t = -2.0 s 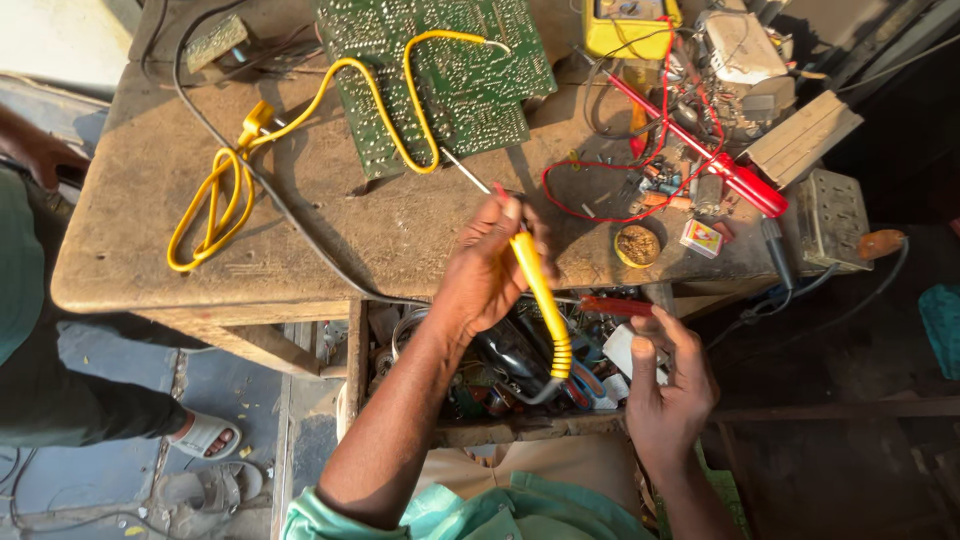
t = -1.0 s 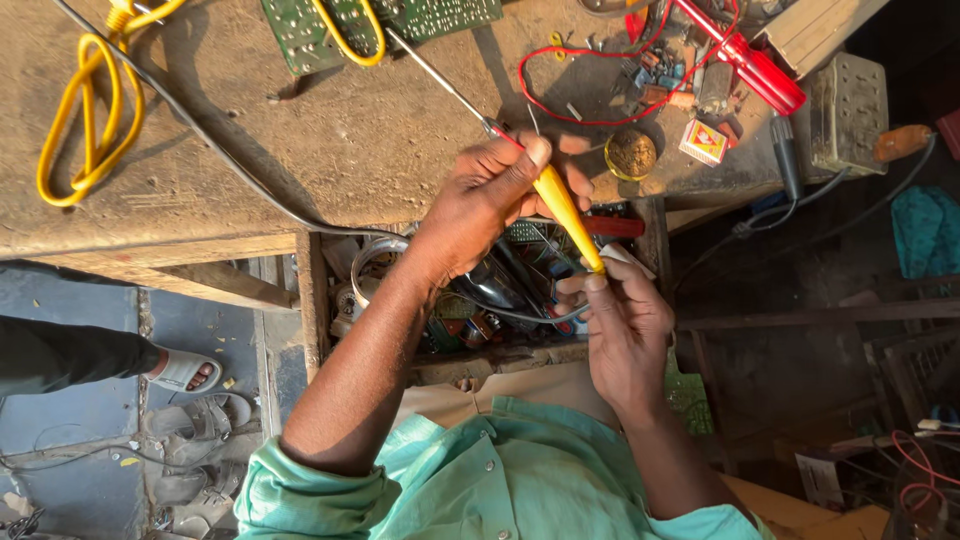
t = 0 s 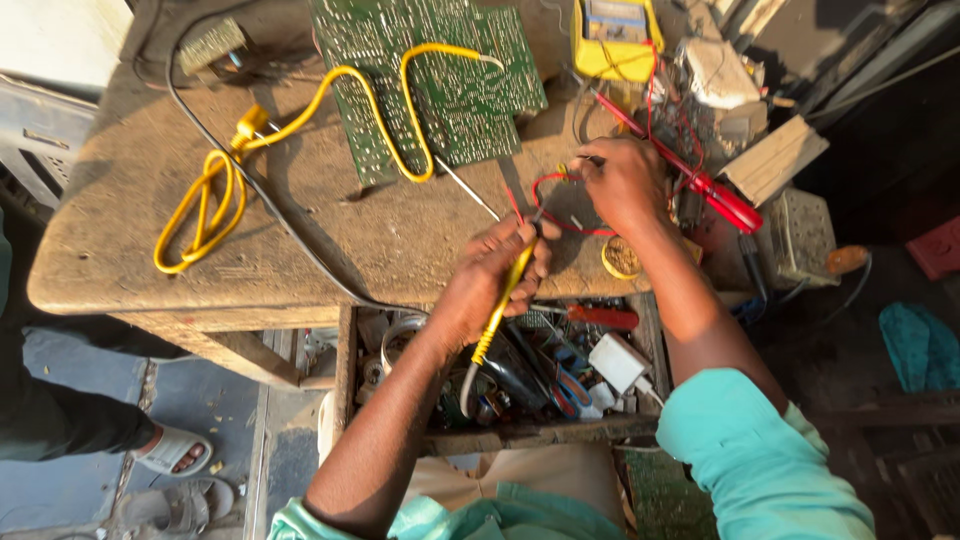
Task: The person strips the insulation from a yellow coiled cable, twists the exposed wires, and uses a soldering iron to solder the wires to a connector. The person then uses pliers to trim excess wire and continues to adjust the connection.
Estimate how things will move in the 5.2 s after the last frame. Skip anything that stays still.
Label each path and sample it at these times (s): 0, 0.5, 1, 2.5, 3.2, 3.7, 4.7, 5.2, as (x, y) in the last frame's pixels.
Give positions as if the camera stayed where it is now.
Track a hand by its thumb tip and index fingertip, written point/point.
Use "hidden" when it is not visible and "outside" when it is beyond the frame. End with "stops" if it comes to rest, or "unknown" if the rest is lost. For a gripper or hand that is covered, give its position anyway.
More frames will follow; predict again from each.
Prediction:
yellow soldering iron handle: (504, 300) (530, 312) (527, 332) (513, 347) (518, 361) (515, 363) (559, 350) (569, 303)
small yellow plastic cap: (566, 171) (595, 182) (626, 194) (615, 273) (598, 286) (585, 293) (594, 289) (596, 290)
left hand: (528, 230)/(554, 237) (543, 235)/(580, 250) (562, 258)/(578, 260) (577, 278)/(589, 288) (581, 289)/(585, 309) (581, 280)/(578, 282) (589, 307)/(575, 280) (594, 311)/(590, 271)
right hand: (575, 165)/(582, 156) (562, 162)/(571, 159) (636, 182)/(640, 169) (636, 280)/(627, 264) (611, 293)/(606, 274) (595, 301)/(594, 287) (609, 283)/(605, 268) (614, 290)/(609, 281)

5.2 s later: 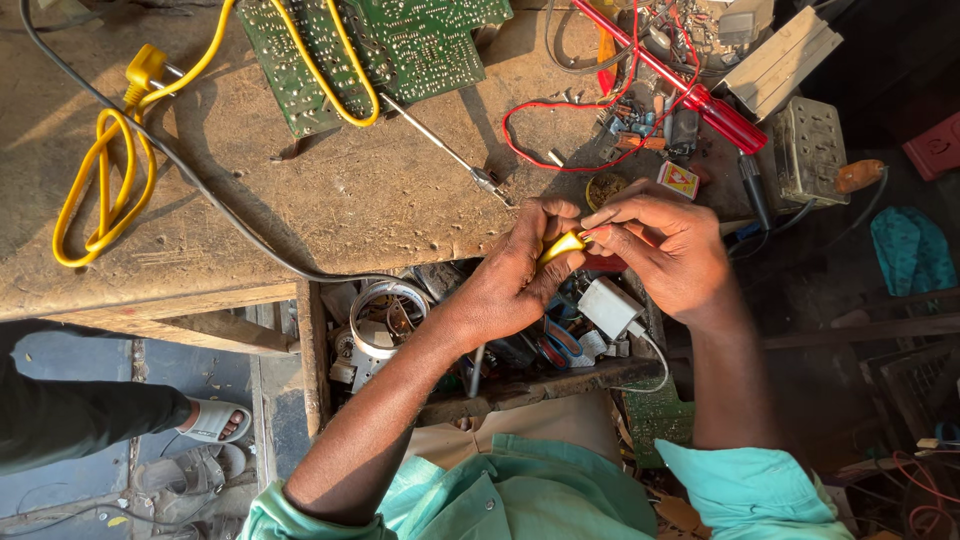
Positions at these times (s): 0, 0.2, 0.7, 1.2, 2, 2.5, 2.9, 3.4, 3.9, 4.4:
yellow soldering iron handle: (552, 253) (550, 252) (543, 255) (522, 240) (452, 189) (504, 216) (507, 285) (508, 284) (532, 279) (544, 269)
small yellow plastic cap: (582, 237) (579, 234) (571, 227) (564, 220) (477, 158) (537, 197) (545, 195) (549, 194) (543, 190) (544, 175)
left hand: (581, 260)/(574, 214) (581, 259)/(577, 223) (576, 254)/(577, 233) (541, 230)/(544, 230) (469, 168)/(473, 170) (524, 208)/(519, 203) (531, 206)/(536, 185) (535, 203)/(547, 184) (530, 206)/(535, 186) (521, 196)/(522, 168)
right hand: (603, 234)/(596, 224) (601, 233)/(595, 218) (597, 237)/(588, 227) (583, 208)/(578, 182) (531, 186)/(521, 135) (552, 200)/(552, 169) (553, 204)/(551, 178) (559, 195)/(556, 183) (542, 205)/(540, 181) (545, 191)/(551, 181)

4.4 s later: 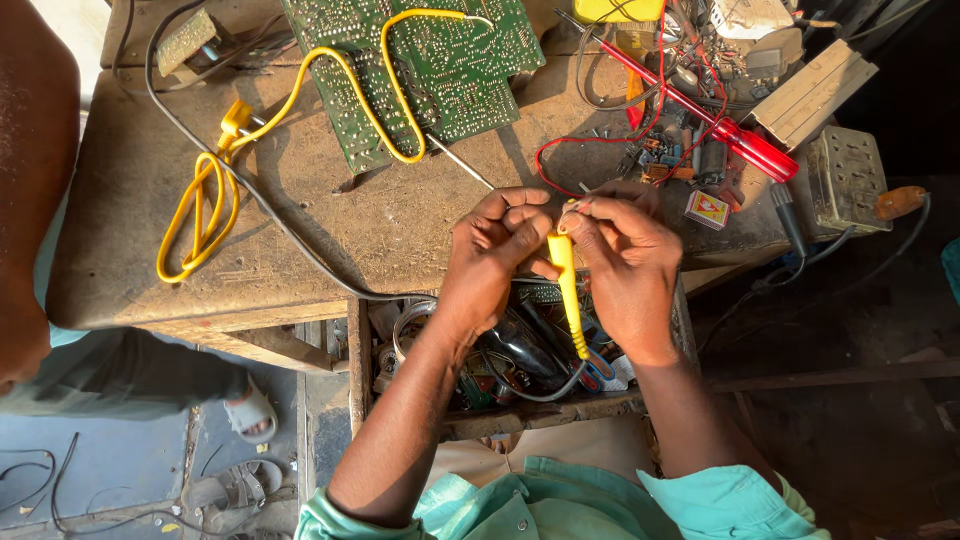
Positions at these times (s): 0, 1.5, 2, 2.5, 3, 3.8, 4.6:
yellow soldering iron handle: (569, 293) (571, 297) (573, 303) (572, 305) (568, 306) (587, 320) (588, 323)
small yellow plastic cap: (570, 207) (567, 224) (573, 229) (575, 231) (575, 234) stops
left hand: (548, 225)/(550, 200) (567, 242)/(576, 207) (572, 248)/(580, 212) (571, 247)/(575, 217) (572, 253)/(580, 227) (558, 241)/(571, 229) (563, 243)/(570, 231)
right hand: (570, 221)/(576, 212) (585, 234)/(579, 215) (593, 239)/(581, 217) (589, 243)/(582, 226) (586, 246)/(582, 234) (587, 246)/(587, 221) (574, 255)/(584, 234)

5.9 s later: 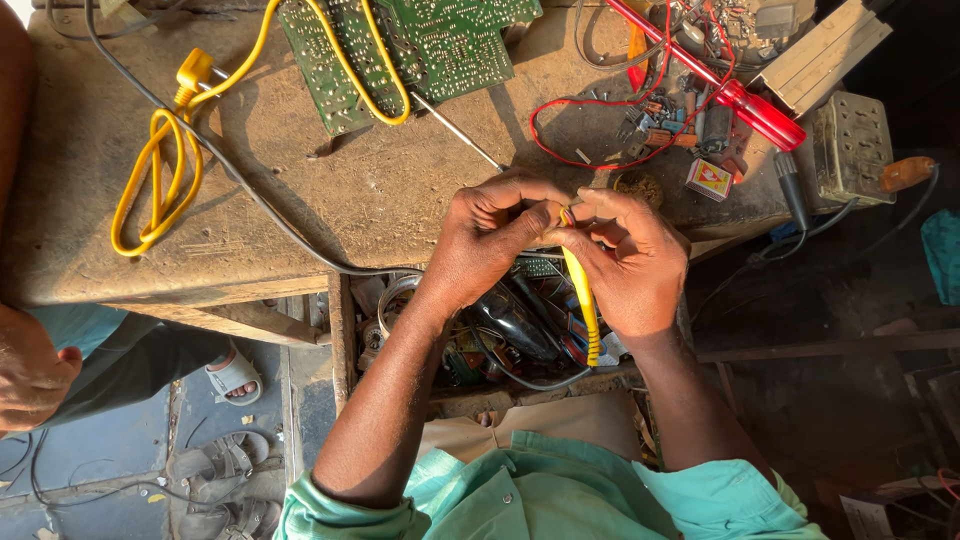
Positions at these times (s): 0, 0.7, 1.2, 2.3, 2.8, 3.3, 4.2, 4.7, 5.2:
yellow soldering iron handle: (582, 294) (607, 243) (614, 232) (593, 244) (579, 245) (587, 253) (614, 298) (591, 257) (584, 257)
small yellow plastic cap: (564, 216) (537, 198) (548, 206) (558, 226) (558, 224) (557, 223) (568, 223) (575, 224) (564, 218)
left hand: (546, 210)/(561, 197) (531, 197)/(543, 189) (539, 207)/(551, 202) (551, 219)/(554, 231) (549, 219)/(552, 229) (549, 213)/(552, 226) (554, 218)/(559, 220) (561, 219)/(551, 183) (549, 205)/(545, 182)
right hand: (565, 232)/(584, 193) (584, 241)/(591, 203) (582, 234)/(593, 195) (559, 234)/(573, 214) (561, 234)/(569, 214) (565, 235)/(568, 207) (584, 240)/(593, 216) (571, 236)/(596, 208) (554, 246)/(596, 203)

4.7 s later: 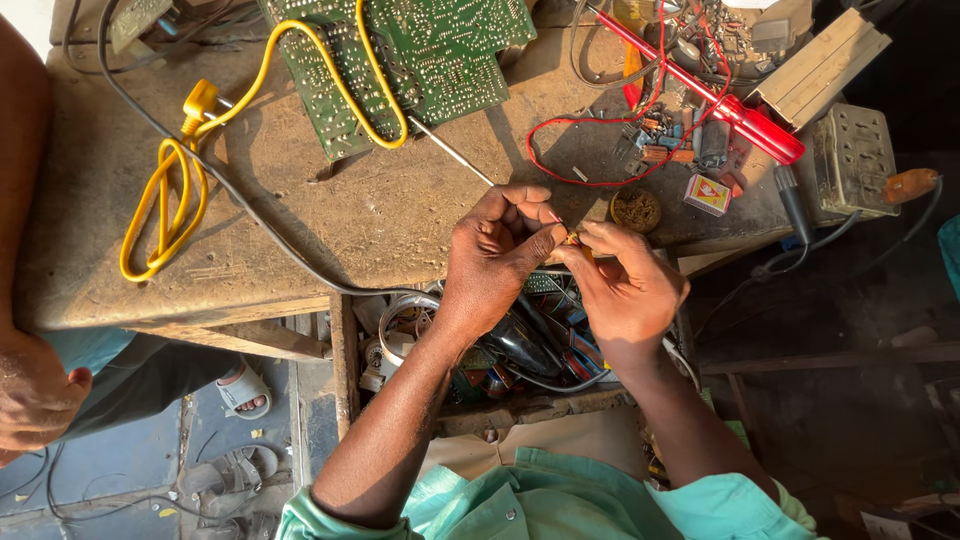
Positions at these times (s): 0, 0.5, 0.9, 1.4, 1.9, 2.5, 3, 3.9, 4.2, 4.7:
yellow soldering iron handle: (588, 270) (580, 270) (568, 254) (551, 255) (555, 251) (585, 296) (587, 295) (581, 294) (572, 301) (552, 312)
small yellow plastic cap: (571, 237) (561, 231) (540, 220) (520, 207) (521, 199) (574, 250) (583, 236) hidden hidden hidden
left hand: (557, 232)/(548, 197) (546, 219)/(542, 197) (513, 202)/(511, 180) (493, 184)/(485, 168) (497, 186)/(495, 154) (565, 232)/(560, 196) (579, 243)/(567, 202) (573, 231)/(581, 228) (570, 227)/(582, 239) (567, 229)/(580, 238)
right hand: (568, 249)/(592, 222) (551, 260)/(592, 217) (578, 296)/(585, 270) (580, 333)/(587, 299) (581, 337)/(589, 308) (588, 224)/(581, 214) (592, 220)/(592, 214) (590, 220)/(595, 216) (588, 218)/(588, 212) (590, 192)/(592, 193)

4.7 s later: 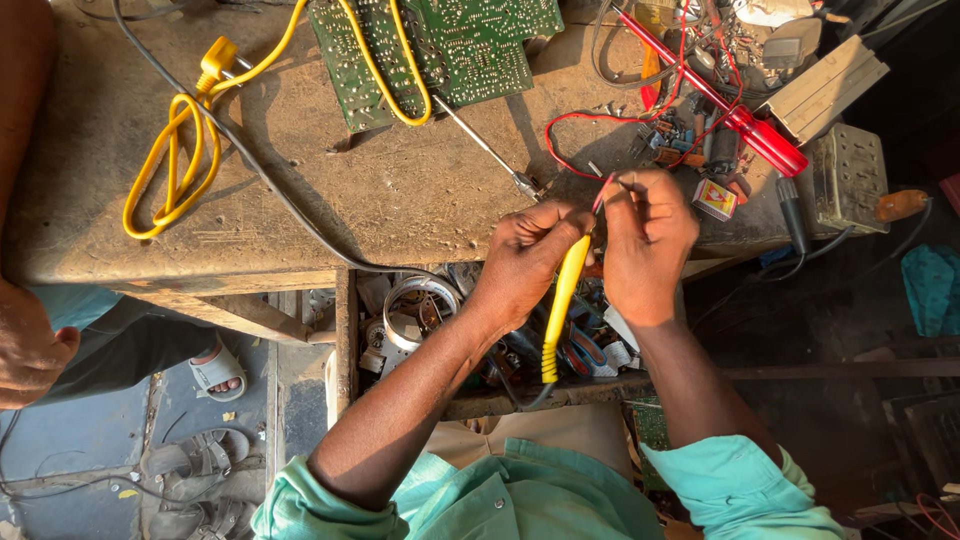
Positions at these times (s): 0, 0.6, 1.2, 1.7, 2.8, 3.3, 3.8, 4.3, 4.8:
yellow soldering iron handle: (561, 305) (593, 304) (575, 275) (592, 254) (625, 289) (612, 259) (579, 238) (572, 226) (577, 224)
small yellow plastic cap: hidden hidden (615, 228) (633, 233) (630, 285) (598, 209) (552, 173) (543, 163) (552, 168)
left hand: (583, 222)/(595, 233) (606, 247)/(617, 233) (617, 260)/(614, 212) (617, 269)/(629, 224) (622, 299)/(651, 269) (597, 249)/(615, 207) (561, 205)/(573, 175) (550, 190)/(563, 166) (556, 195)/(561, 148)
right hand: (609, 187)/(612, 188) (627, 207)/(618, 191) (644, 203)/(644, 191) (669, 218)/(674, 203) (665, 270)/(679, 269) (673, 254)/(678, 215) (596, 316)/(597, 304) (603, 328)/(600, 322) (602, 328)/(600, 310)

